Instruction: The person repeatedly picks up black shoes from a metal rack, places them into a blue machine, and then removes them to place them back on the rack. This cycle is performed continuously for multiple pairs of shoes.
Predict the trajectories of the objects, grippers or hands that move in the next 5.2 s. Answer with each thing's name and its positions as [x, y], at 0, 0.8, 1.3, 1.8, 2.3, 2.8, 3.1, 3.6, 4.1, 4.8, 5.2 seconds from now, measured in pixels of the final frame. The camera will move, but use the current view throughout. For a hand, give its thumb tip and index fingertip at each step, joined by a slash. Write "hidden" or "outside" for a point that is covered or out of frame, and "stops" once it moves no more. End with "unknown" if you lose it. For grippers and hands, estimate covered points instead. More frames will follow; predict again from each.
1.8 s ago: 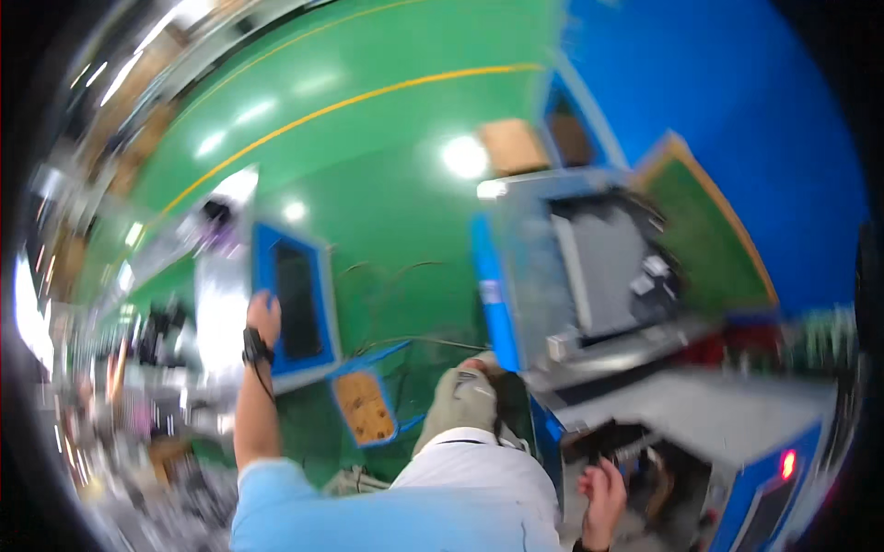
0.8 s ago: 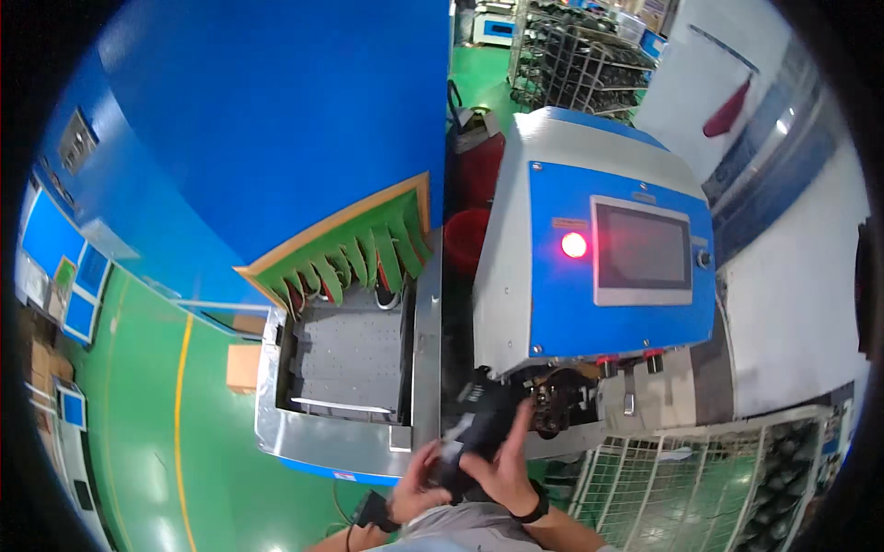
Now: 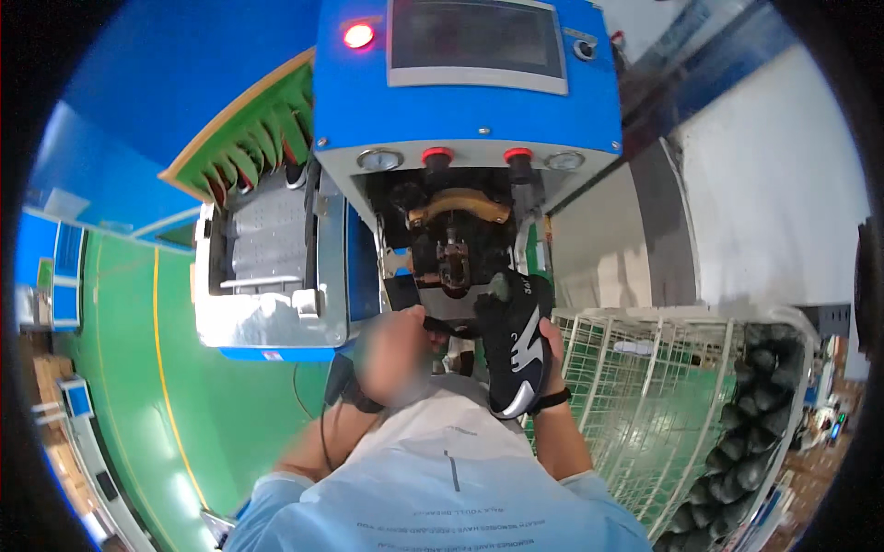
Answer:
black sneaker with white stripe: [515, 342] [455, 249] [461, 247] [447, 381] [387, 369] [504, 407] [511, 398] hidden hidden hidden [375, 353]
black sneaker with white stripe: [245, 181] [245, 181] [245, 181] [245, 181] [245, 181] [245, 181] [245, 181] [245, 181] [245, 181] [235, 207] [364, 290]
dark green shoe last: [499, 288] hidden hidden [468, 284] [512, 330] [686, 551] [725, 542] hidden hidden hidden hidden
dark green shoe last: hidden hidden hidden hidden hidden hidden hidden hidden hidden [226, 222] [328, 267]
left hand: [420, 310]/[432, 323] [390, 319]/[391, 327] [412, 319]/[409, 323] [444, 344]/[457, 361] [372, 364]/[372, 359] [491, 391]/[495, 362] [506, 381]/[500, 372] [256, 276]/[255, 270] [238, 193]/[235, 190] [242, 242]/[234, 241] [345, 325]/[346, 286]
right hand: [540, 323]/[521, 300] [461, 239]/[477, 192] [460, 268]/[484, 227] [484, 361]/[520, 318] [508, 359]/[527, 328] outside outside/[710, 548] [631, 390]/[623, 386] [480, 389]/[492, 371] [405, 331]/[414, 298] [382, 281]/[376, 247]

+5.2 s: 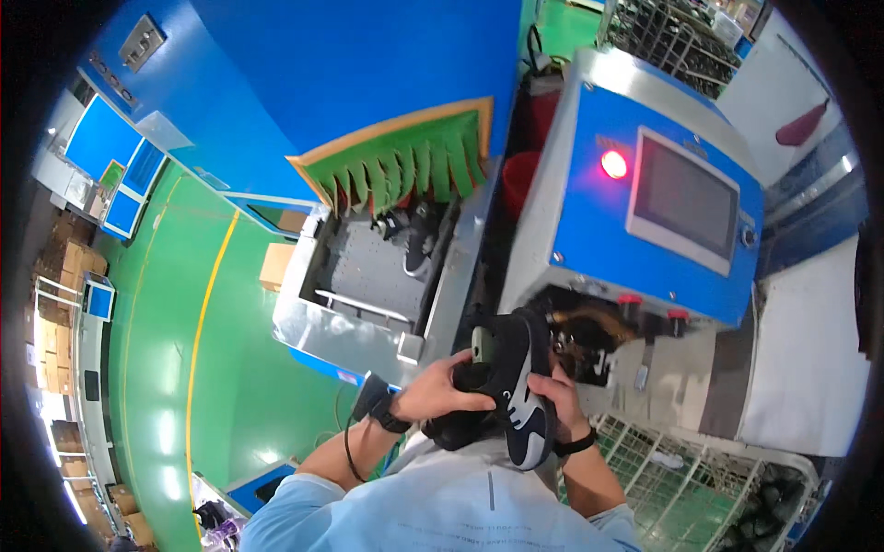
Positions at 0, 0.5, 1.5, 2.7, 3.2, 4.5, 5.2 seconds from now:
black sneaker with white stripe: [521, 386] [603, 428] [590, 365] [481, 399] [481, 431] hidden hidden
black sneaker with white stripe: [421, 241] [421, 241] [421, 241] [421, 241] [421, 241] [421, 241] [438, 331]
dark green shoe last: [481, 346] [580, 389] hidden outside hidden hidden hidden
left hand: [491, 410]/[489, 367] [534, 455]/[522, 455] [523, 374]/[511, 377] [445, 363]/[449, 364] [447, 420]/[447, 411] [365, 322]/[350, 309] [432, 353]/[440, 336]
right hand: [530, 377]/[525, 340] [605, 420]/[621, 388] [587, 359]/[618, 332] outside unknown

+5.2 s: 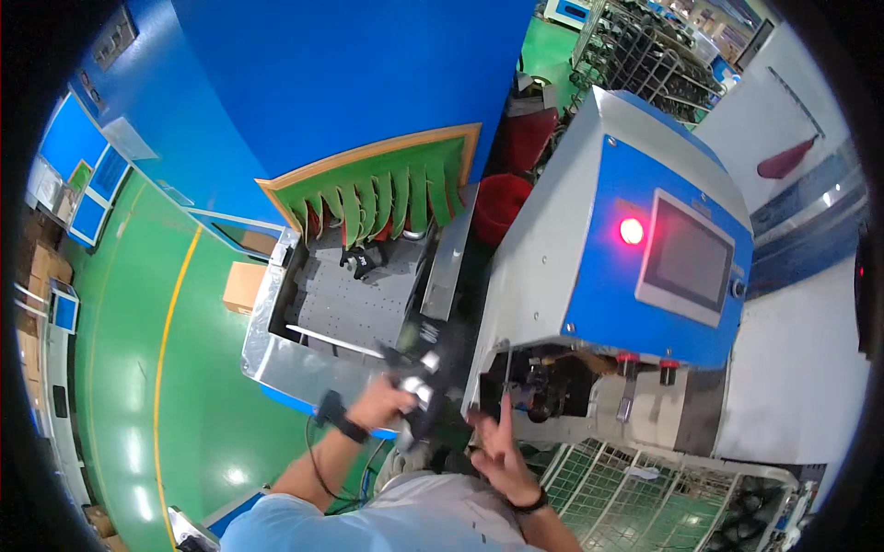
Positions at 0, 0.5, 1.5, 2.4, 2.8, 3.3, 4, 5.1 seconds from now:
black sneaker with white stripe: [421, 375] [551, 467] [573, 399] [479, 468] [474, 447] [478, 452] [467, 464] [467, 464]
black sneaker with white stripe: [362, 259] [362, 259] [362, 259] [362, 259] [362, 259] [362, 259] [362, 259] [492, 443]
dark green shoe last: hidden [547, 432] hidden [555, 411] [667, 490] [694, 467] hidden hidden
left hand: [418, 400]/[423, 380] [512, 464]/[501, 470] [481, 428]/[468, 431] [501, 456]/[499, 456] [497, 454]/[486, 437] [521, 464]/[513, 460] [324, 295]/[322, 297] [469, 478]/[468, 416]
right hand: [473, 453]/[505, 397] [566, 470]/[567, 434] [563, 393]/[598, 363] [555, 445]/[561, 425] [649, 493]/[665, 494] [698, 462]/[693, 466] [545, 482]/[548, 466] [496, 422]/[486, 403]

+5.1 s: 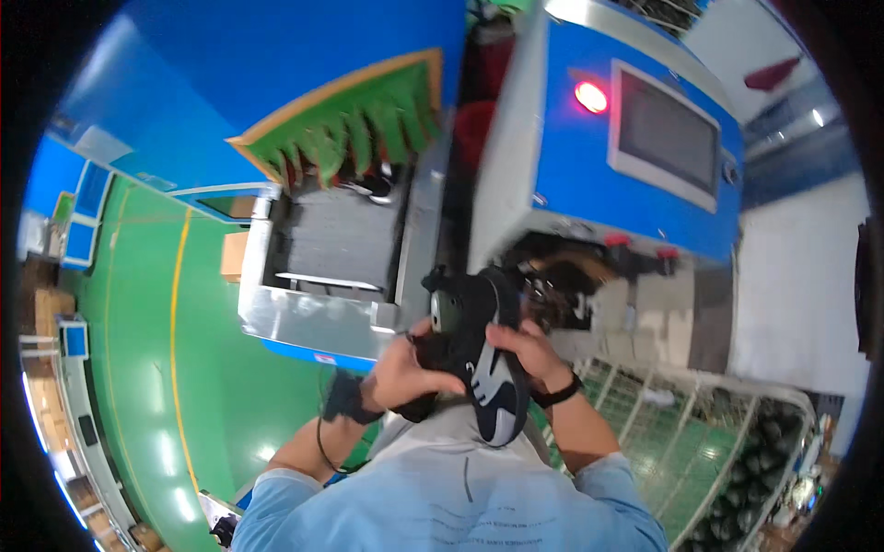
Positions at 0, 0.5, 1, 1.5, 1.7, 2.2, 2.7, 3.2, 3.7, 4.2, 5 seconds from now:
black sneaker with white stripe: [472, 390] [472, 390] [472, 390] [472, 390] [472, 390] hidden hidden hidden [400, 401] [306, 517] hidden
black sneaker with white stripe: [486, 355] [588, 390] [574, 327] [573, 313] [575, 315] [534, 424] [442, 380] [416, 380] [362, 398] [306, 511] hidden
dark green shoe last: [443, 312] [566, 342] hidden hidden hidden [563, 330] [552, 322] [697, 441] hidden hidden hidden
left hand: [461, 392]/[457, 326] [535, 436]/[528, 430] [519, 353]/[512, 355] [482, 333]/[475, 335] [502, 317]/[490, 325] [518, 383]/[503, 394] [417, 364]/[430, 347] [427, 392]/[432, 357] [367, 445]/[361, 411] [326, 523]/[319, 524] [327, 356]/[318, 345]
right hand: [486, 329]/[475, 313] [599, 369]/[594, 348] [561, 320]/[585, 275] [566, 302]/[594, 270] [567, 319]/[603, 295] [565, 418]/[579, 397] [537, 330]/[543, 306] [689, 438]/[692, 445] [657, 373]/[658, 361] [463, 355]/[463, 338] [513, 381]/[511, 360]

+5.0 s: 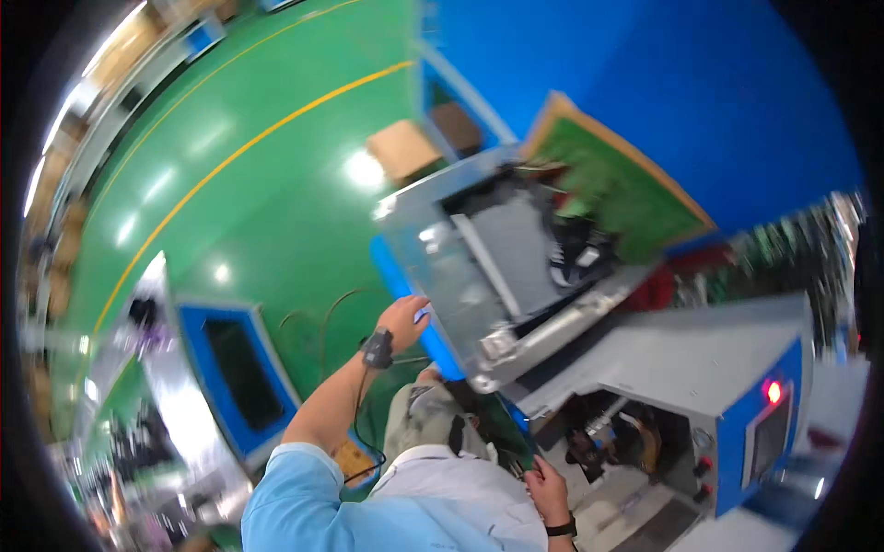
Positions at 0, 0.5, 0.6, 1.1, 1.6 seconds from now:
black sneaker with white stripe: [566, 253] [562, 255] [573, 270] [621, 467] [605, 516]
left hand: [427, 317]/[426, 300] [564, 253]/[552, 242] [556, 269]/[554, 261] [587, 463]/[572, 441] [564, 479]/[549, 476]
right hand: [527, 476]/[537, 460] [503, 510]/[512, 503] [513, 494]/[533, 483] [595, 484]/[649, 462] [602, 518]/[629, 495]

